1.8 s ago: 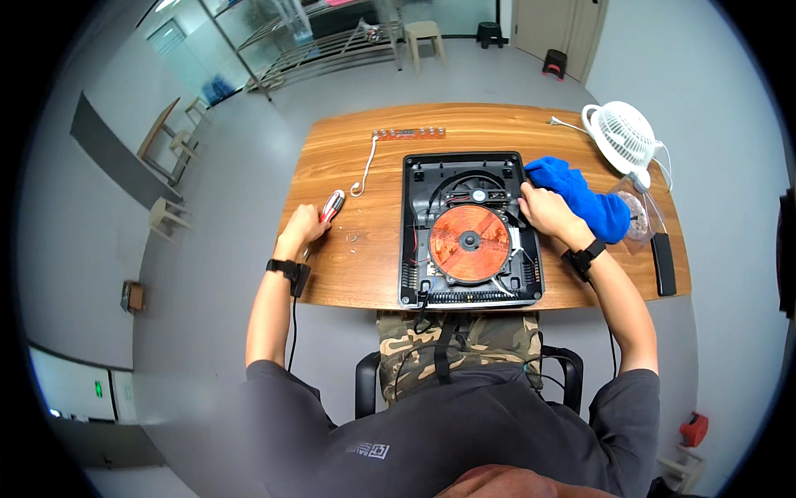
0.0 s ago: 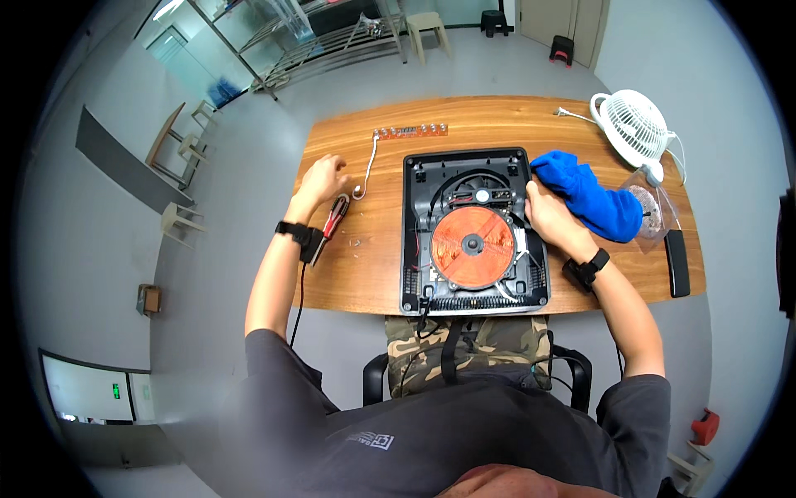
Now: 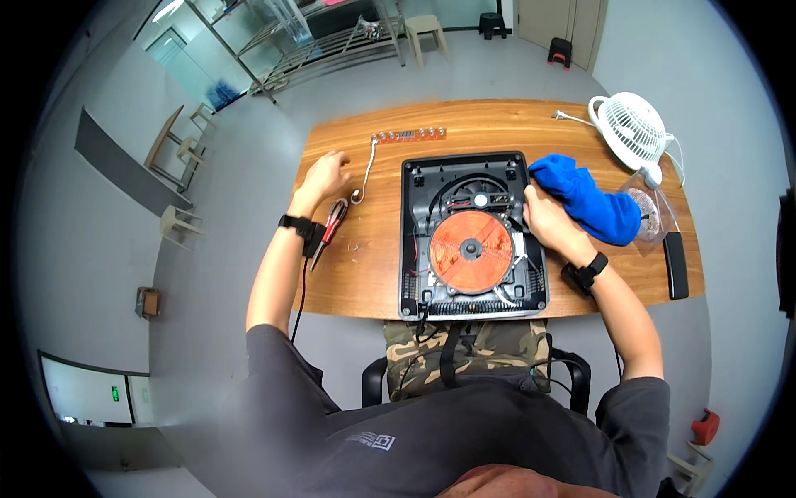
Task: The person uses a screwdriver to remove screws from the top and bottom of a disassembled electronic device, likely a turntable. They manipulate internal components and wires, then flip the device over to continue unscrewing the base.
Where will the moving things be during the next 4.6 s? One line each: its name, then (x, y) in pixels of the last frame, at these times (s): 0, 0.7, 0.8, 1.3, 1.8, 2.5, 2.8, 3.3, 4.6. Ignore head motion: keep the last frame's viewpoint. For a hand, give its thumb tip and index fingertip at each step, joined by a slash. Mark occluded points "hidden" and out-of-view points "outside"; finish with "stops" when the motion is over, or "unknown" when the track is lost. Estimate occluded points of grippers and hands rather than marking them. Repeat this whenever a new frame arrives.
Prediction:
narrow orange circuit board with white cable: (409, 134) (416, 138) (417, 136) (445, 119) (473, 157) (478, 162) (477, 166) (480, 165) (464, 168)
left hand: (349, 174)/(345, 160) (398, 146)/(399, 137) (397, 145)/(398, 136) (424, 129)/(424, 118) (455, 165)/(453, 153) (460, 172)/(460, 158) (454, 176)/(456, 160) (456, 175)/(458, 161) (417, 183)/(419, 165)
right hand: (525, 206)/(530, 199) (525, 211)/(528, 205) (524, 211)/(528, 205) (524, 208)/(526, 200) (522, 206)/(526, 198) (521, 206)/(526, 198) (520, 207)/(527, 199) (515, 171)/(513, 152) (512, 177)/(509, 163)

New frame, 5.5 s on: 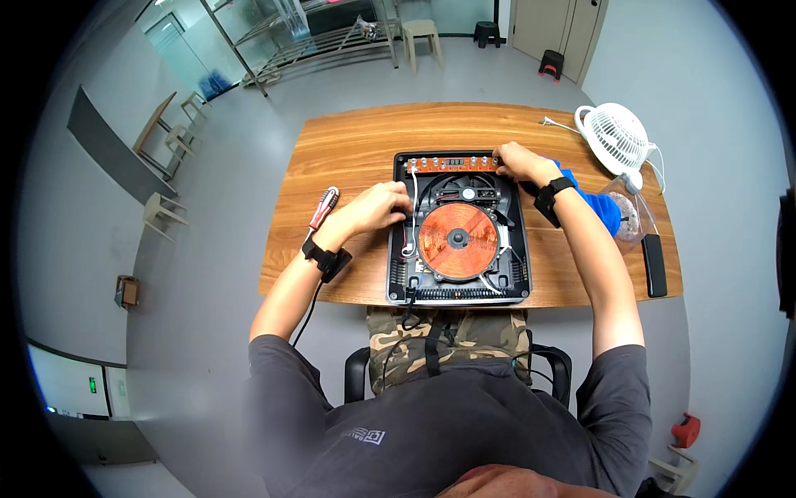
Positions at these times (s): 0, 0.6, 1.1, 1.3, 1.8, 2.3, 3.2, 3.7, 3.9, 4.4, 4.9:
left hand: (402, 219)/(408, 210) (403, 256)/(404, 245) (399, 237)/(399, 232) (399, 241)/(398, 235) (402, 243)/(401, 236) (401, 245)/(399, 237) (399, 244)/(398, 237) (399, 244)/(398, 236) (402, 246)/(400, 238) (408, 251)/(409, 243) (413, 248)/(407, 243)
right hand: (501, 172)/(496, 160) (499, 172)/(495, 157) (425, 197)/(419, 194) (415, 209)/(408, 209) (417, 218)/(408, 218) (405, 212)/(406, 211) (403, 215)/(403, 213) (396, 219)/(398, 215) (395, 217)/(397, 213) (411, 218)/(411, 215) (413, 217)/(415, 215)

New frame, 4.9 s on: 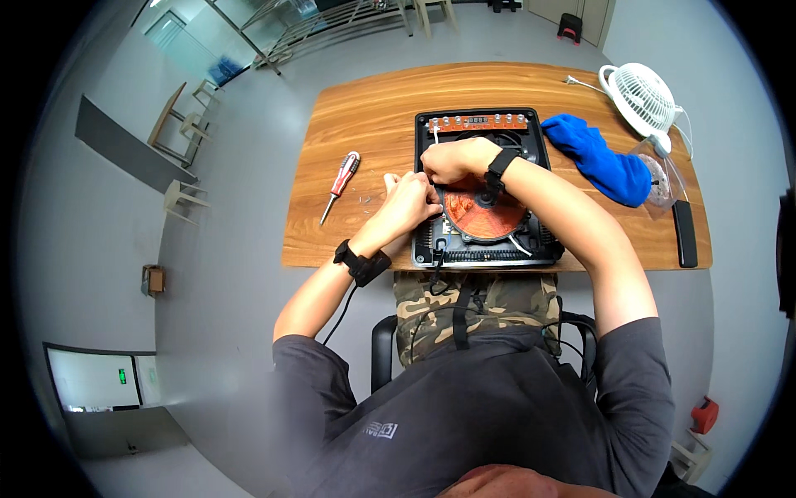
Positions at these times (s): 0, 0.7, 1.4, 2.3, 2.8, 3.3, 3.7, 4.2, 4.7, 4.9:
red and white screwdriver: (340, 183) (340, 183) (340, 183) (340, 183) (340, 183) (340, 183) (340, 183) (342, 177) (352, 163) (352, 163)
left hand: (438, 211)/(431, 206) (440, 211)/(438, 206) (440, 209)/(439, 206) (440, 210)/(440, 206) (440, 209)/(438, 209) (438, 209)/(437, 209) (431, 199)/(429, 194) (349, 184)/(349, 178) (365, 174)/(371, 168) (366, 172)/(370, 170)
right hand: (437, 179)/(439, 177) (443, 179)/(446, 178) (442, 179)/(447, 176) (442, 180)/(445, 178) (439, 181)/(443, 179) (439, 181)/(440, 178) (441, 179)/(441, 180) (437, 179)/(437, 180) (451, 154)/(448, 154) (453, 150)/(450, 149)

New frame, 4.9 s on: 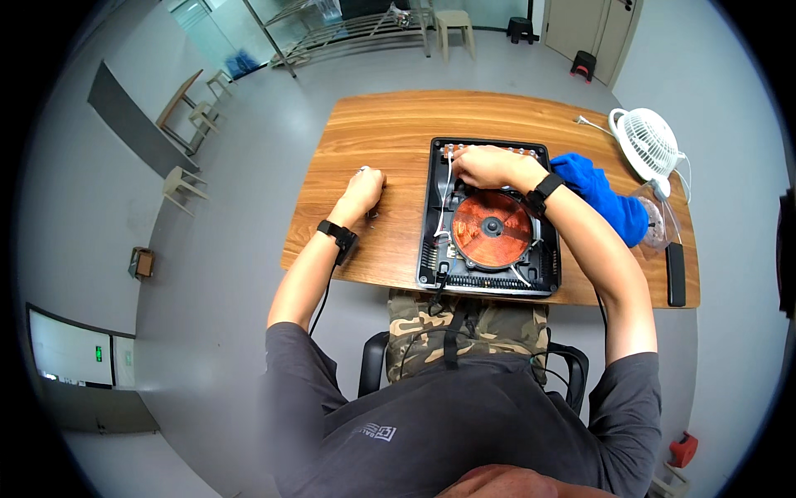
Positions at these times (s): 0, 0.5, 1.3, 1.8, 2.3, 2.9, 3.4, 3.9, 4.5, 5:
red and white screwdriver: (362, 177) (357, 184) (354, 197) (350, 150) (518, 101) (580, 124) (570, 129) (571, 130) (565, 138) (566, 135)
left hand: (374, 188)/(378, 185) (357, 179)/(350, 182) (303, 223)/(303, 220) (308, 202)/(308, 197) (462, 136)/(460, 132) (526, 156)/(520, 152) (530, 161)/(526, 156) (530, 161)/(525, 156) (532, 168)/(529, 159) (520, 163)/(527, 158)
right hand: (464, 177)/(462, 176) (439, 176)/(431, 172) (366, 182)/(363, 179) (376, 147)/(373, 139) (529, 103)/(537, 93) (587, 114)/(596, 118) (574, 119)/(587, 120) (573, 122)/(584, 121) (563, 134)/(579, 128) (563, 131)/(573, 125)

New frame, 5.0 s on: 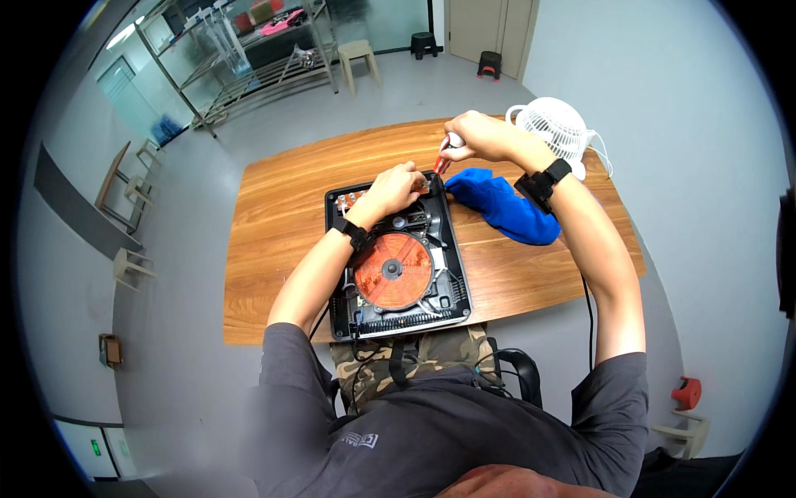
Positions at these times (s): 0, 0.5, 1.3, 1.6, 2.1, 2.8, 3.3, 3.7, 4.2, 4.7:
red and white screwdriver: (444, 162) (438, 162) (432, 159) (431, 162) (437, 159) (434, 159) (434, 162) (430, 162) stops
right hand: (442, 158)/(455, 146) (435, 157)/(452, 145) (422, 149)/(438, 137) (421, 148)/(442, 135) (423, 138)/(445, 127) (426, 145)/(429, 123) (421, 144)/(438, 132) (413, 144)/(433, 136) (417, 150)/(431, 142) (426, 155)/(420, 139)

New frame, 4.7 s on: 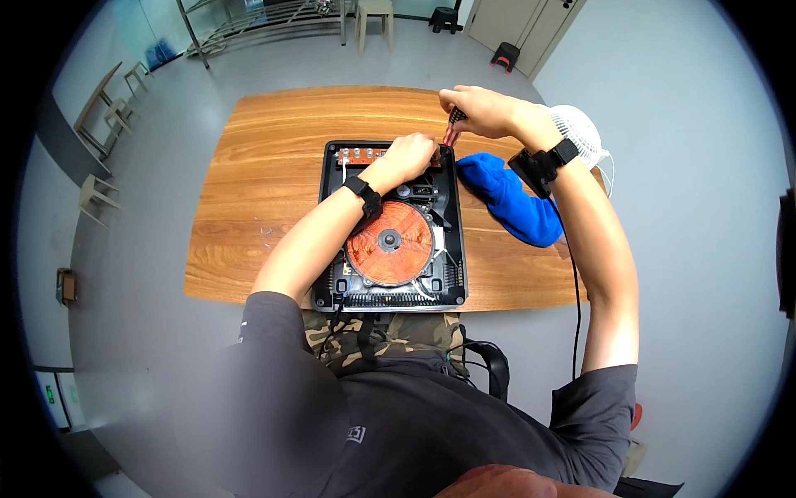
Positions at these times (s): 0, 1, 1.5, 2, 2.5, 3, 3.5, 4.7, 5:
left hand: (426, 164)/(432, 157) (426, 165)/(431, 158) (427, 163)/(432, 156) (427, 160)/(429, 161) (430, 161)/(439, 148) (336, 164)/(338, 155) (251, 218)/(252, 210) (246, 212)/(246, 208) (252, 210)/(254, 202)
right hand: (453, 128)/(450, 110) (453, 129)/(476, 122) (444, 123)/(464, 114) (450, 126)/(476, 127) (451, 142)/(464, 127) (456, 144)/(471, 129) (452, 136)/(456, 128) (450, 138)/(451, 128) (446, 138)/(447, 130)

